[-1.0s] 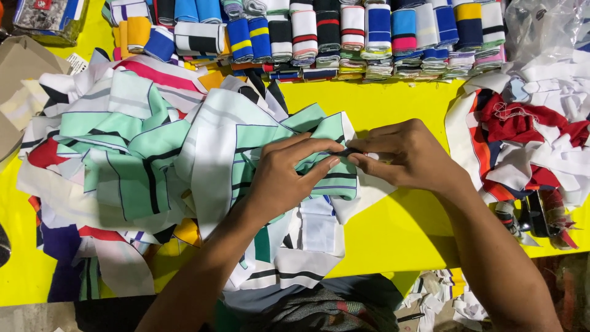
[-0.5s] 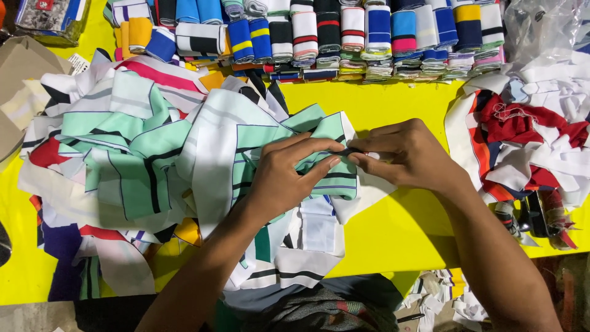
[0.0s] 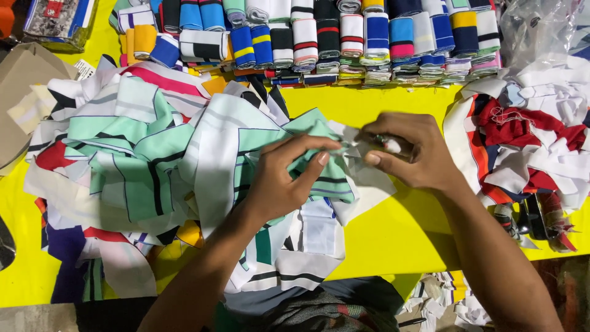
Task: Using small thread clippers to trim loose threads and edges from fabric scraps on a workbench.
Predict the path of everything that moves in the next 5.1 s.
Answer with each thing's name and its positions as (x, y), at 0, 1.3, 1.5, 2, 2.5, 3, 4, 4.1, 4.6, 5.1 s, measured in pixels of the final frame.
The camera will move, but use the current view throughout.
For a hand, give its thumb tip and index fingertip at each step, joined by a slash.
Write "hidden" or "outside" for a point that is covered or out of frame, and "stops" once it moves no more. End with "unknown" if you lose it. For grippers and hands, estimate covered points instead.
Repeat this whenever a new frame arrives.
small black-bladed thread clippers: (380, 142) (388, 139) (380, 141) (383, 138) (387, 134) (398, 119) (365, 154) stops
left hand: (327, 154)/(340, 146) (321, 159)/(344, 152) (320, 149)/(335, 139) (316, 148)/(342, 139) (319, 153)/(346, 155) (329, 160)/(349, 157) (335, 158)/(341, 144) (333, 154)/(339, 142) (331, 159)/(339, 144) (333, 159)/(343, 147)
right hand: (365, 157)/(355, 138) (365, 152)/(359, 146) (359, 153)/(349, 145) (374, 143)/(355, 144) (370, 145)/(356, 142) (374, 127)/(368, 121) (367, 158)/(353, 154) (364, 158)/(352, 154) (360, 157)/(347, 149) (360, 158)/(349, 150)

